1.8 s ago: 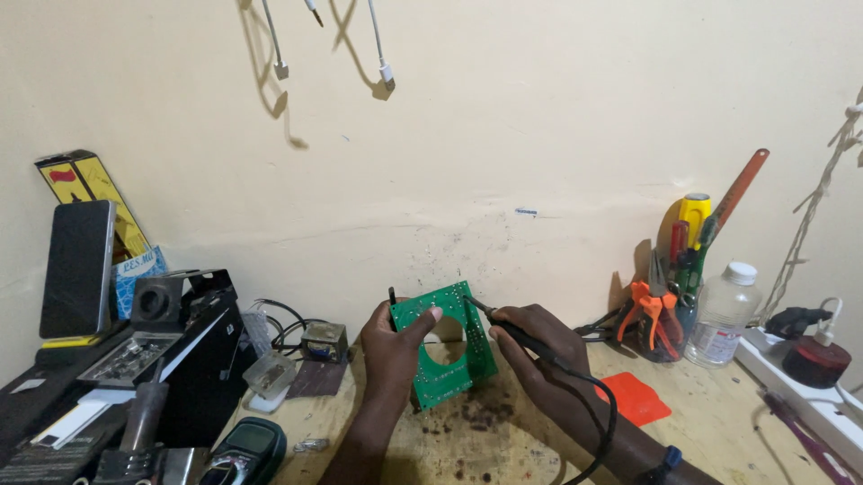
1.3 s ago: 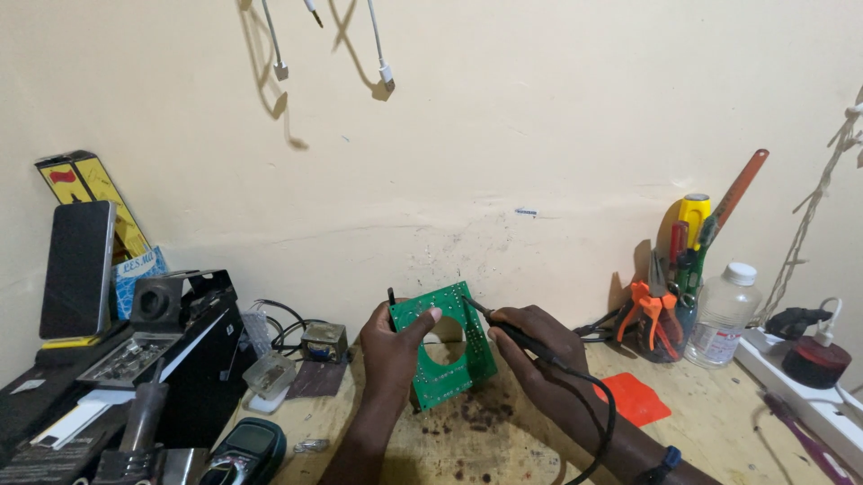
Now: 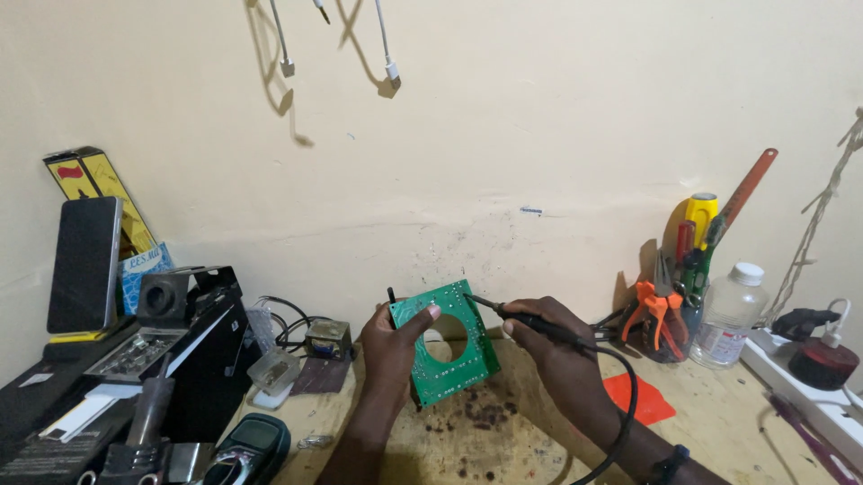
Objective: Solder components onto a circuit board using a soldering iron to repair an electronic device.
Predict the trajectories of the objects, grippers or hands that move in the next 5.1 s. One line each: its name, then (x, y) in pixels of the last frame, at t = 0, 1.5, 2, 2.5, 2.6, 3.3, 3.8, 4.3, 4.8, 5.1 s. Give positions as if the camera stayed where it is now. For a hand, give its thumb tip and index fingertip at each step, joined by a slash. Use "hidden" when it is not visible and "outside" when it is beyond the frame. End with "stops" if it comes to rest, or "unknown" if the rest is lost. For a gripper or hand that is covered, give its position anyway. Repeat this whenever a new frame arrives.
black soldering iron: (534, 322) (531, 326) (528, 332) (525, 333) (525, 333) (525, 337) (526, 334) (532, 330) (555, 316) (530, 330)
right hand: (508, 323)/(502, 313) (508, 325)/(506, 317) (504, 328)/(502, 318) (502, 331)/(499, 318) (502, 334)/(499, 319) (501, 334)/(496, 319) (503, 332)/(502, 319) (512, 327)/(506, 311) (530, 312)/(529, 306) (508, 328)/(507, 320)

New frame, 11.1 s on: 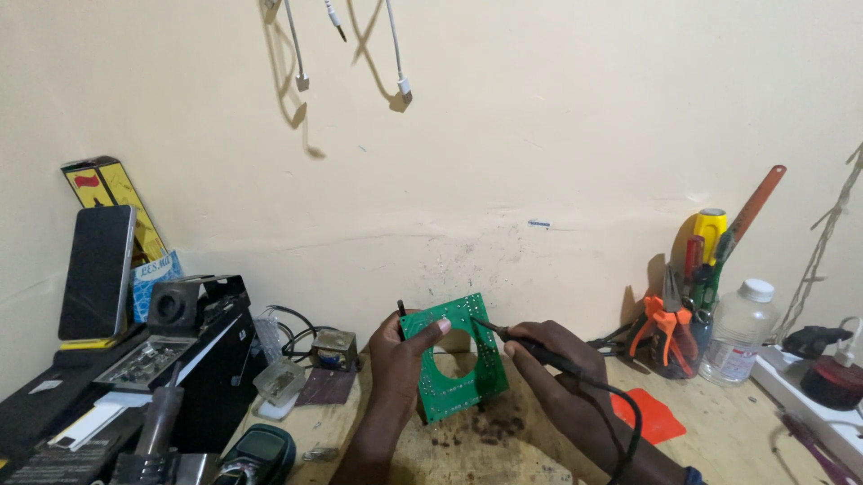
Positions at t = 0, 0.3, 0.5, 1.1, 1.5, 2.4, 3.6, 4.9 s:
black soldering iron: (534, 350) (534, 346) (532, 347) (533, 349) (545, 333) (548, 334) (519, 352) (532, 341)
left hand: (445, 319)/(433, 319) (446, 319)/(436, 318) (446, 320)/(434, 317) (445, 319)/(434, 318) (431, 318)/(417, 314) (436, 323)/(417, 320) (433, 317)/(387, 309) (436, 314)/(417, 304)
right hand: (511, 345)/(508, 339) (513, 344)/(509, 334) (512, 345)/(508, 334) (512, 345)/(510, 335) (523, 329)/(521, 325) (527, 328)/(527, 322) (500, 351)/(492, 327) (511, 340)/(509, 327)

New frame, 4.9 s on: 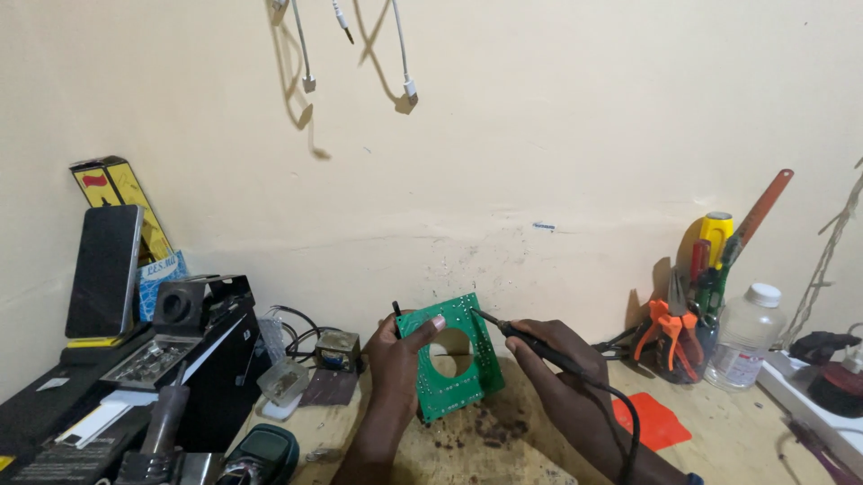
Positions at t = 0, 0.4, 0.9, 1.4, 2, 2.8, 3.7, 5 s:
green circuit board with round hole: (449, 357) (453, 363) (456, 364) (459, 363) (443, 359) (456, 338) stops
black soldering iron: (534, 345) (558, 334) (558, 337) (560, 330) (563, 328) (564, 335) (567, 334) (557, 331)
black tweezers: (396, 309) (403, 314) (398, 311) (401, 312) (391, 313) (402, 327) (412, 322) (378, 316)
left hand: (439, 317)/(419, 306) (446, 328)/(426, 326) (437, 329)/(418, 322) (440, 327)/(421, 322) (427, 319)/(400, 313) (437, 334)/(426, 298) (434, 319)/(440, 346) (398, 307)/(399, 314)
right hand: (513, 343)/(512, 330) (535, 327)/(534, 324) (532, 328)/(532, 326) (534, 324)/(533, 321) (543, 321)/(536, 328) (537, 323)/(533, 323) (542, 325)/(538, 323) (532, 331)/(535, 315)

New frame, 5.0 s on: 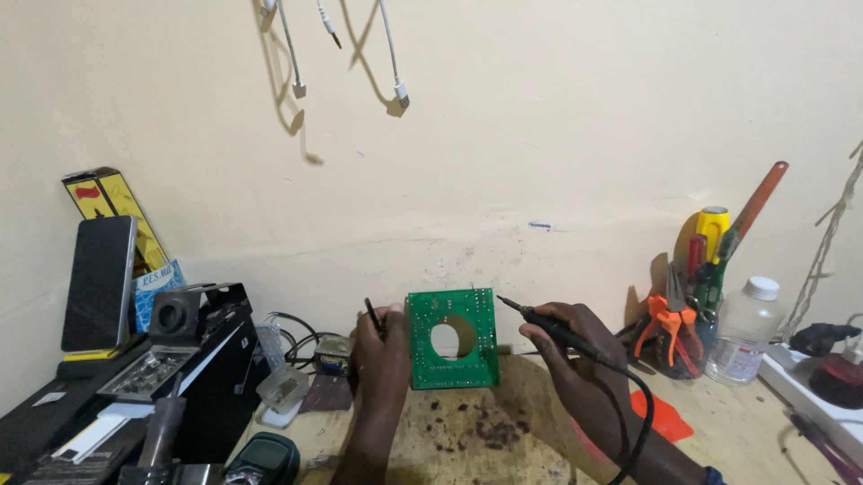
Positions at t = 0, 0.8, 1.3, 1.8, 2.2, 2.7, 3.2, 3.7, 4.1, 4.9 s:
black soldering iron: (553, 329) (558, 333) (547, 338) (531, 353) (525, 358) (523, 361) (524, 355) (517, 365) stops
black tweezers: (375, 318) (395, 316) (397, 316) (423, 321) (415, 323) (407, 323) stops
left hand: (394, 308)/(396, 315) (403, 307)/(406, 305) (419, 315)/(420, 306) (441, 323)/(444, 318) (438, 322)/(435, 317) (424, 318)/(423, 318) stops
right hand: (528, 329)/(530, 313) (535, 326)/(534, 327) (526, 333)/(523, 328) (512, 350)/(505, 336) (512, 358)/(502, 340) (508, 357)/(502, 341) (508, 356)/(506, 338) (503, 366)/(500, 348) (510, 359)/(508, 341) (505, 365)/(502, 342)

